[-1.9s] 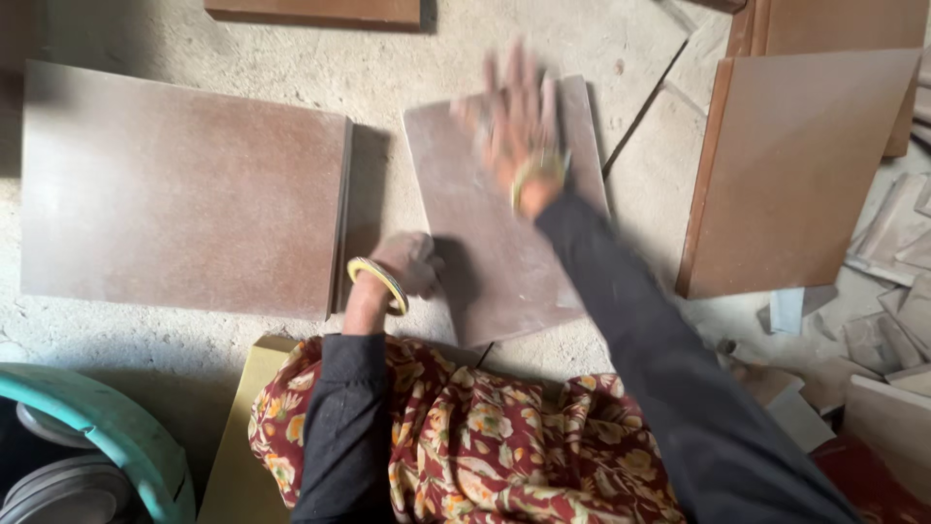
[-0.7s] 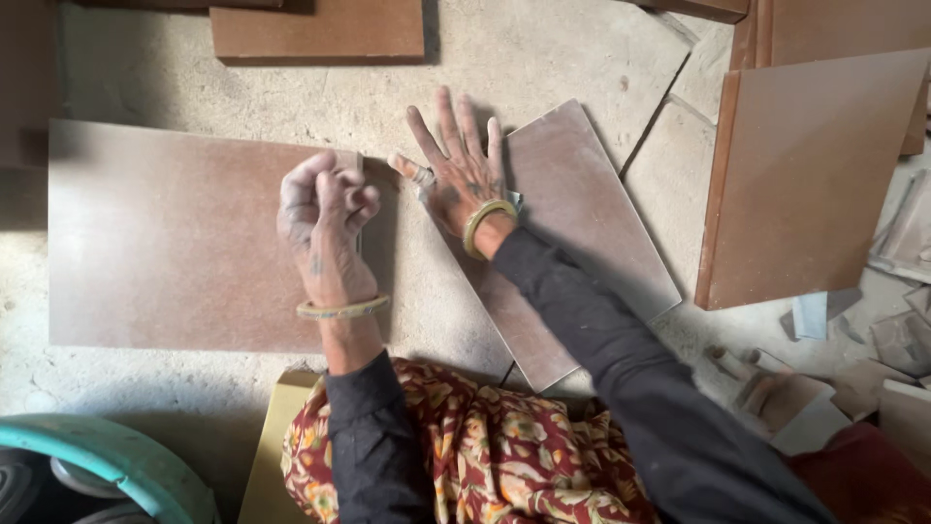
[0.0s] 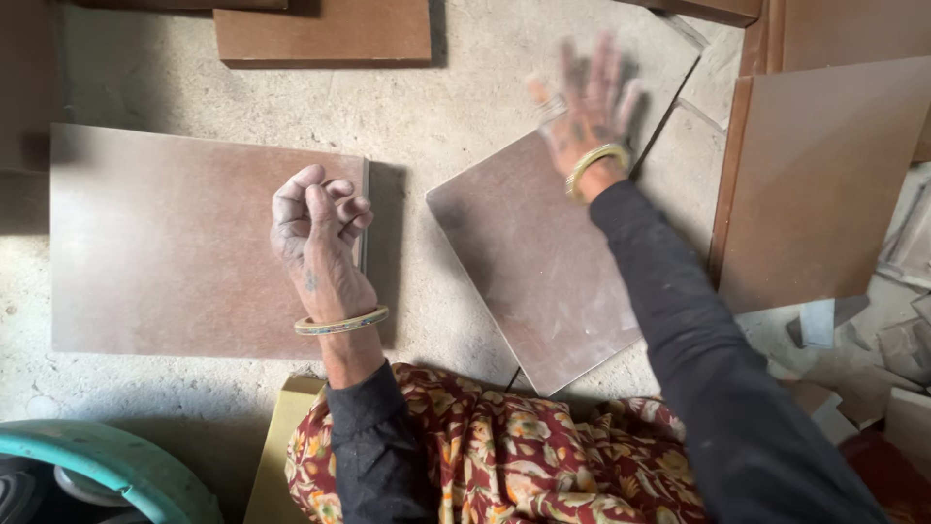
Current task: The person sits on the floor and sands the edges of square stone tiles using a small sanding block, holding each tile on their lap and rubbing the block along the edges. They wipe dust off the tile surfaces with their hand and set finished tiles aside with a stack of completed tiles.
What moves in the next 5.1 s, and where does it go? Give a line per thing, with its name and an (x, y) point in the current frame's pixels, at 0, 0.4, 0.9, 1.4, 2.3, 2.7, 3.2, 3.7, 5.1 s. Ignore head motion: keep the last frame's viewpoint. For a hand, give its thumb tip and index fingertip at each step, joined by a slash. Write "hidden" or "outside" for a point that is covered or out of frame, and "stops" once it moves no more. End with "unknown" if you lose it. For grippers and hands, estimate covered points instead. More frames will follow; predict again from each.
dusty brown stone tile: (541, 259) (554, 253) (543, 280) (517, 238) (594, 196) (582, 205) (611, 254) (598, 256) (590, 252)
small grey-blue sanding block: hidden hidden (643, 302) (531, 137) (587, 197) (589, 191) (591, 184) (683, 153) (687, 232)
left hand: (314, 187)/(321, 177) (383, 166)/(386, 157) (498, 235)/(449, 220) (433, 199)/(431, 194) (433, 172)/(440, 190) (466, 190)/(455, 190) (516, 332)/(492, 313) (524, 311)/(507, 288) (518, 279)/(492, 275)
right hand: (539, 107)/(558, 40) (429, 159)/(439, 93) (553, 267)/(567, 219) (412, 129)/(406, 54) (500, 165)/(496, 105) (570, 42)/outside (485, 154)/(495, 112) (592, 88)/(613, 37) (594, 188)/(617, 132)

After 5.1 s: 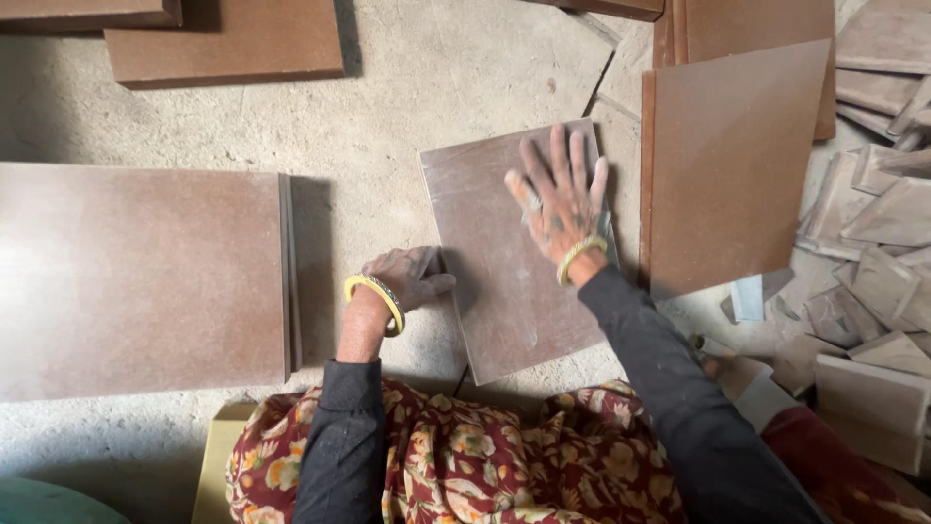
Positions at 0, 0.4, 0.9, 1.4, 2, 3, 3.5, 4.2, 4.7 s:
dusty brown stone tile: (516, 250) (508, 260) (499, 266) stops
small grey-blue sanding block: (604, 224) (589, 204) hidden hidden (419, 195) (473, 131) (452, 137) (483, 116) (498, 151)
left hand: (451, 282)/(427, 280) (439, 241)/(399, 216) (417, 246)/(386, 226) (389, 244)/(378, 221) (264, 222)/(234, 205) (300, 219)/(276, 197) (323, 220)/(302, 197) (332, 229)/(310, 205) (301, 208)/(289, 193)
right hand: (514, 187)/(532, 132) (523, 138)/(556, 111) (491, 164)/(502, 114) (486, 154)/(515, 102) (417, 208)/(439, 149) (459, 156)/(501, 108) (446, 161)/(477, 109) (485, 133)/(512, 92) (506, 171)/(519, 120)

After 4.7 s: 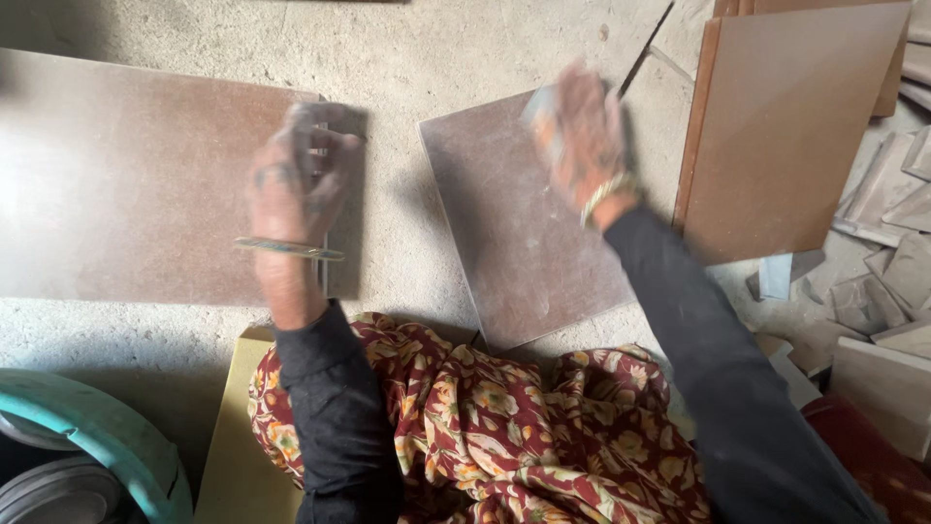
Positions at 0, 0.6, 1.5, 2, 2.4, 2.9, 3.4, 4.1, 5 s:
dusty brown stone tile: (532, 215) (532, 215) (532, 215) (532, 215) (532, 215) (532, 215) (536, 219) (554, 233) (531, 223)
small grey-blue sanding block: (540, 106) (566, 143) (605, 196) (679, 196) (668, 204) (664, 202) (627, 220) (637, 204) (620, 203)
left hand: (341, 141)/(330, 123) (308, 138)/(285, 118) (525, 197)/(490, 133) (608, 295)/(632, 248) (604, 141)/(601, 71) (540, 213)/(542, 160) (485, 174)/(455, 109) (491, 139)/(454, 101) (466, 185)/(431, 130)
right hand: (546, 129)/(566, 75) (492, 302)/(470, 255) (592, 201)/(638, 177) (659, 183)/(683, 171) (657, 188)/(678, 182) (655, 179)/(674, 172) (627, 199)/(640, 185) (640, 177)/(636, 187) (670, 220)/(631, 192)

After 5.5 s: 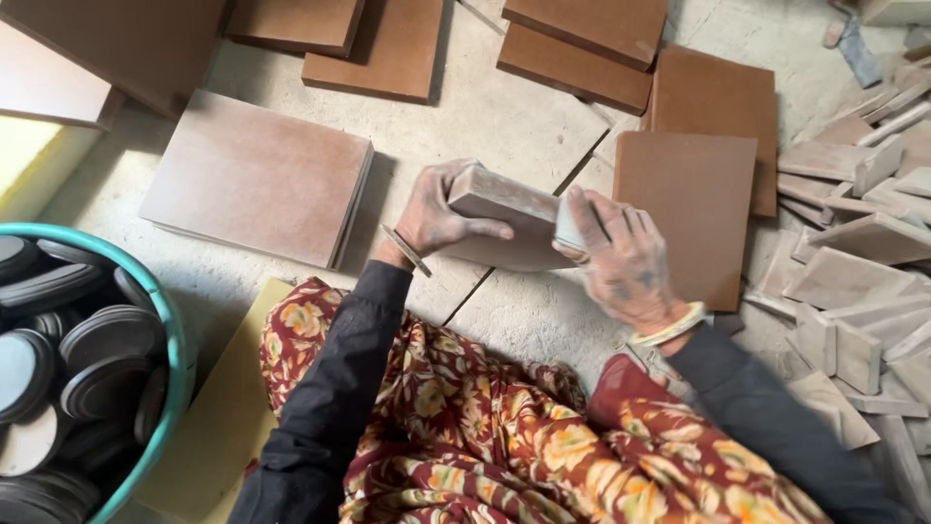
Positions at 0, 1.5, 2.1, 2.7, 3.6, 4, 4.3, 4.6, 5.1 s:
dusty brown stone tile: (516, 221) (562, 235) (559, 251) (523, 235) (546, 233) (550, 233) (547, 232) (554, 244) (556, 244)
small grey-blue sanding block: (569, 229) (524, 201) (524, 235) (610, 226) (569, 235) (580, 237) (590, 244) (554, 225) (543, 229)
left hand: (505, 233)/(486, 193) (525, 242)/(504, 187) (515, 249)/(508, 223) (489, 247)/(472, 210) (523, 256)/(508, 219) (538, 259)/(528, 217) (535, 258)/(525, 218) (546, 247)/(549, 207) (541, 260)/(532, 221)
right hand: (567, 244)/(567, 175) (549, 223)/(533, 162) (530, 257)/(538, 200) (601, 237)/(627, 185) (584, 263)/(575, 201) (582, 251)/(580, 192) (603, 258)/(581, 198) (569, 251)/(562, 192) (577, 243)/(554, 195)

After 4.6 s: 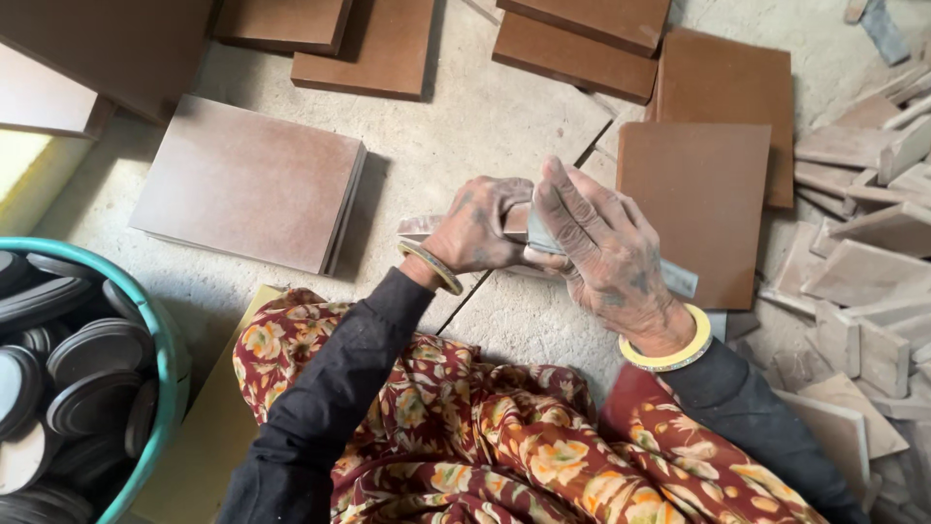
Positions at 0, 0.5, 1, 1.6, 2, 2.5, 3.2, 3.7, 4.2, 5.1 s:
dusty brown stone tile: (545, 247) (545, 248) (537, 245) (517, 228) (520, 231) (503, 219) (534, 223) (546, 242) (542, 243) (529, 248)
small grey-blue sanding block: (543, 229) (532, 233) (550, 241) (632, 221) (627, 221) (618, 213) (593, 231) (531, 219) (533, 229) (548, 244)
left hand: (540, 250)/(542, 208) (534, 264)/(524, 223) (508, 263)/(496, 219) (484, 245)/(464, 205) (490, 246)/(470, 203) (469, 236)/(445, 192) (503, 241)/(479, 178) (546, 260)/(533, 201) (521, 257)/(516, 215) (496, 269)/(485, 231)
right hand: (561, 255)/(548, 194) (570, 246)/(540, 197) (565, 250)/(551, 202) (610, 236)/(631, 176) (621, 237)/(635, 189) (605, 232)/(619, 178) (592, 257)/(595, 202) (573, 246)/(546, 182) (562, 239)/(544, 188) (561, 261)/(557, 206)

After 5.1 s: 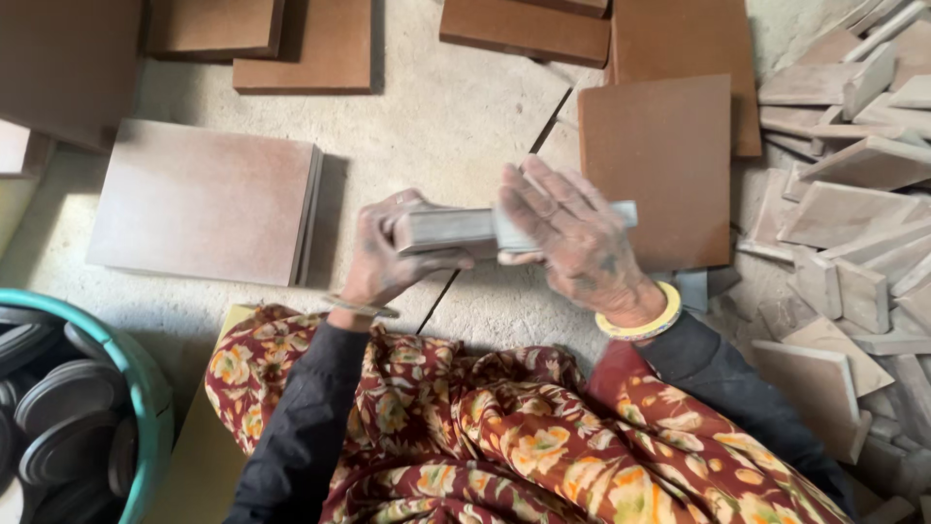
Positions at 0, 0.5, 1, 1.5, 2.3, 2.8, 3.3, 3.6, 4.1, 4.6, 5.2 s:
dusty brown stone tile: (495, 236) (481, 217) (485, 222) (474, 225) (534, 228) (439, 220) (494, 240) (473, 242) (448, 235) (441, 234) (447, 241)
small grey-blue sanding block: (512, 230) (589, 188) (591, 198) (573, 204) (451, 207) (561, 146) (607, 168) (484, 194) (458, 213) (444, 241) (524, 253)
left hand: (463, 262)/(448, 224) (443, 251)/(419, 218) (461, 251)/(434, 201) (456, 254)/(438, 216) (511, 230)/(481, 185) (401, 236)/(375, 205) (438, 245)/(423, 182) (477, 249)/(463, 199) (467, 256)/(462, 208) (463, 263)/(453, 227) (416, 260)/(403, 219)
right hand: (529, 245)/(515, 190) (581, 215)/(595, 159) (581, 220)/(584, 151) (554, 217)/(561, 147) (477, 221)/(464, 162) (566, 177)/(555, 120) (581, 187)/(618, 116) (470, 231)/(503, 157) (451, 254)/(464, 170) (439, 282)/(456, 187) (502, 270)/(527, 197)

